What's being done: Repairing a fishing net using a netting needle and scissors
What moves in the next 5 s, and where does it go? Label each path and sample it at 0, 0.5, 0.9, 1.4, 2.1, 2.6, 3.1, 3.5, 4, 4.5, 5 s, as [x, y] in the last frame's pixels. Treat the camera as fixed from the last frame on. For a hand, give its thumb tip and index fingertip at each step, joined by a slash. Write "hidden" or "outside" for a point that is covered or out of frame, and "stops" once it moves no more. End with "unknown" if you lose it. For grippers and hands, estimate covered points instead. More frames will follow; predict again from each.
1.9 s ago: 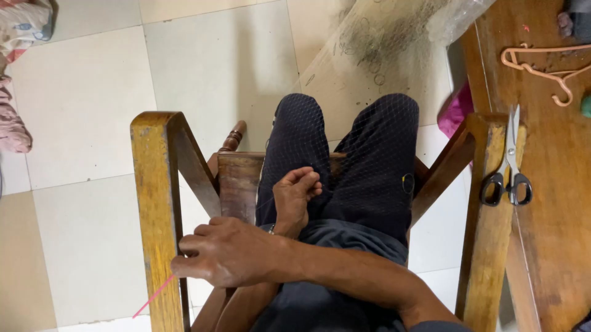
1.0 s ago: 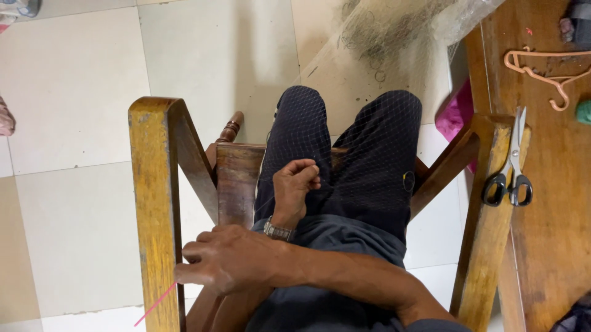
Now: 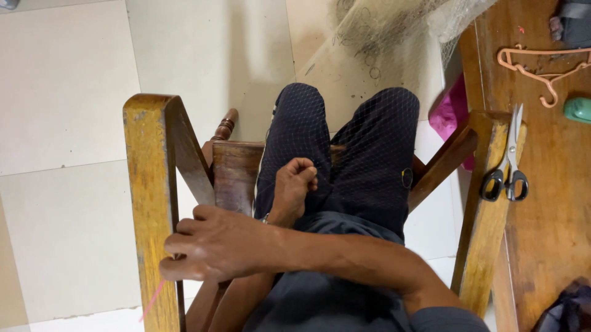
pink netting needle: [157, 292] [332, 156] [340, 172] [336, 169] [305, 151] [250, 134] [216, 229] [179, 329] [158, 311] [157, 312] [138, 314]
left hand: [314, 170]/[314, 167] [321, 173]/[316, 169] [320, 172]/[315, 168] [324, 171]/[319, 168] [324, 169]/[321, 164] [319, 166]/[318, 163] [321, 174]/[317, 174] [319, 174]/[307, 169] [319, 169]/[306, 167] [317, 177]/[301, 175] [311, 184]/[305, 186]
right hand: [176, 253]/[180, 265] [348, 160]/[342, 154] [355, 176]/[350, 171] [348, 173]/[346, 168] [315, 161]/[316, 142] [261, 140]/[259, 149] outside [196, 324]/[192, 321] [180, 299]/[174, 296] [180, 298]/[174, 306] [160, 320]/[148, 300]

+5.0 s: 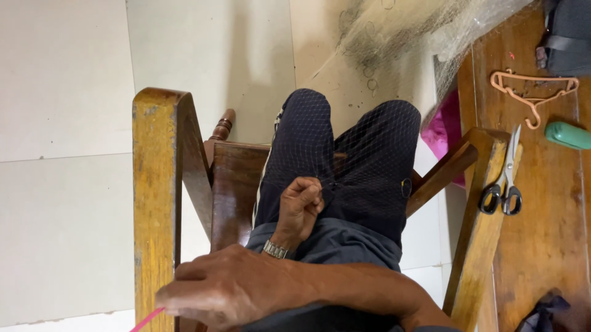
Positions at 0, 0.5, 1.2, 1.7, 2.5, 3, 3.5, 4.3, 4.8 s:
pink netting needle: [152, 315] [331, 137] [330, 172] [327, 169] [224, 320] [239, 300] [256, 279] [243, 293] [192, 310]
translucent fishing net: [379, 68] [368, 61] [376, 62] [377, 62] [378, 65] [382, 65] [384, 63] [406, 62] [394, 63]
left hand: [317, 188]/[312, 190] [296, 166]/[311, 175] [303, 166]/[316, 177] [306, 163]/[316, 176] [308, 166]/[316, 180] [307, 172]/[315, 183] [295, 173]/[295, 171] [320, 169]/[313, 165] [330, 161]/[316, 157]
right hand: [177, 322]/[161, 301] [343, 138]/[341, 135] [344, 168]/[338, 164] [340, 164]/[336, 161] [247, 302]/[237, 299] [224, 307]/[212, 312] [271, 270]/[270, 268] [259, 287]/[253, 275] [214, 293]/[217, 292]

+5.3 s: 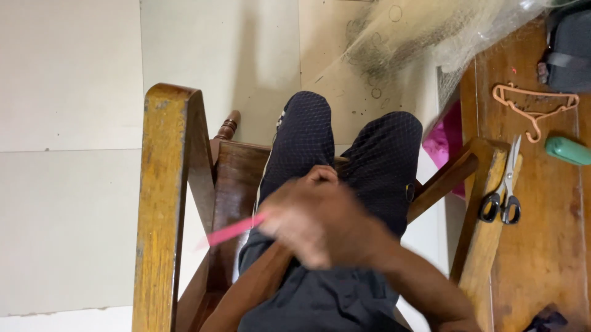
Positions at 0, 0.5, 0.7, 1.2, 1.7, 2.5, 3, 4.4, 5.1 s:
pink netting needle: [245, 226] [335, 151] [337, 153] [333, 148] [335, 147] [322, 157] [326, 154] [330, 148] [310, 155]
translucent fishing net: [384, 70] [370, 70] [375, 69] [371, 62] [371, 63] [373, 57] [381, 56] [371, 56] [374, 58]
left hand: [335, 181]/[334, 178] [342, 179]/[337, 178] [342, 174]/[338, 174] [346, 170]/[341, 173] [348, 172]/[342, 175] [349, 174]/[344, 176] [345, 175]/[340, 177] [362, 169]/[356, 171] [334, 182]/[331, 184]
right hand: [272, 226]/[261, 223] [345, 144]/[351, 150] [348, 144]/[350, 149] [347, 139]/[349, 143] [347, 140]/[351, 143] [327, 151]/[335, 151] [331, 145]/[332, 142] [338, 147]/[337, 142] [316, 149]/[312, 143]

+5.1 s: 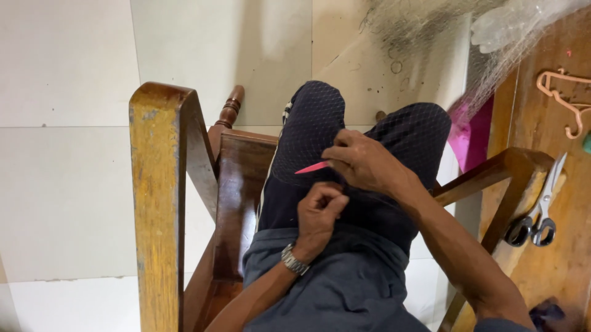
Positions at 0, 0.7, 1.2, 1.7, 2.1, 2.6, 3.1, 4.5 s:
pink netting needle: [319, 166] [297, 170] [202, 225] [188, 279] [177, 282] [170, 284] [172, 287] [353, 177]
translucent fishing net: [403, 53] [405, 59] [410, 64] [410, 61] [410, 63] [409, 63] [410, 62] [408, 58]
left hand: [344, 196]/[341, 198] [329, 193]/[324, 198] [325, 172]/[320, 173] [333, 179]/[328, 173] [330, 180]/[325, 177] [329, 179]/[327, 178] [326, 181]/[325, 183] [332, 181]/[329, 181]
right hand: [326, 160]/[322, 152] [303, 167]/[302, 165] [223, 216]/[220, 219] [220, 248]/[214, 261] [212, 248]/[197, 259] [199, 250]/[193, 261] [195, 256]/[198, 264] [367, 178]/[365, 176]

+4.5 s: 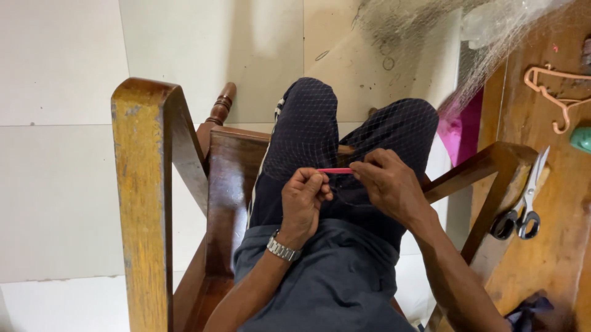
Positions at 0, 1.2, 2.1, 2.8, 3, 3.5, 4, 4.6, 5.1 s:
pink netting needle: [342, 171] [261, 185] outside outside [140, 320] [348, 161] [343, 185] [325, 175] [307, 159]
translucent fishing net: [395, 51] [398, 54] [396, 66] [398, 67] [403, 67] [392, 59] stops
left hand: [321, 175]/[319, 175] [323, 173]/[322, 174] [312, 193]/[305, 185] [320, 190]/[318, 189] [320, 177]/[320, 181] [319, 182]/[320, 181] [320, 180]/[321, 179] [324, 178]/[323, 178] [324, 176]/[323, 175]
right hand: [356, 171]/[353, 170] [283, 201]/[271, 195] outside [176, 308]/[171, 312] [162, 300]/[169, 294] [362, 171]/[359, 165] [358, 191]/[353, 187] [339, 181]/[334, 175] [304, 170]/[312, 140]

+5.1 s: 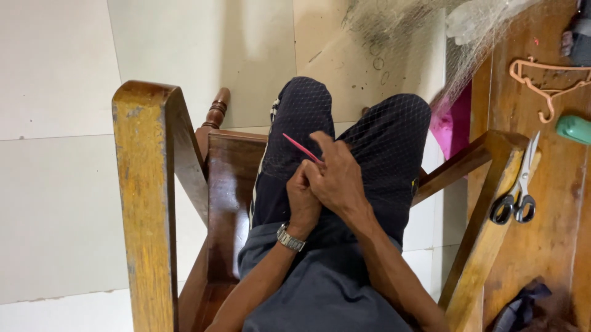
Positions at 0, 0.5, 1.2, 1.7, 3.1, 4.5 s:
pink netting needle: [308, 153] [295, 123] [299, 203] [302, 265] [327, 165] [292, 286]
translucent fishing net: [386, 51] [376, 47] [394, 56] [403, 64] [399, 65] [400, 69]
left hand: [325, 170]/[324, 169] [321, 170]/[322, 169] [318, 182]/[320, 186] [312, 197]/[316, 181] [310, 204]/[308, 202] [277, 189]/[288, 187]
right hand: [306, 164]/[313, 134] [294, 123]/[293, 132] [247, 329]/outside [317, 264]/[315, 265] [331, 164]/[331, 164] [292, 271]/[282, 272]

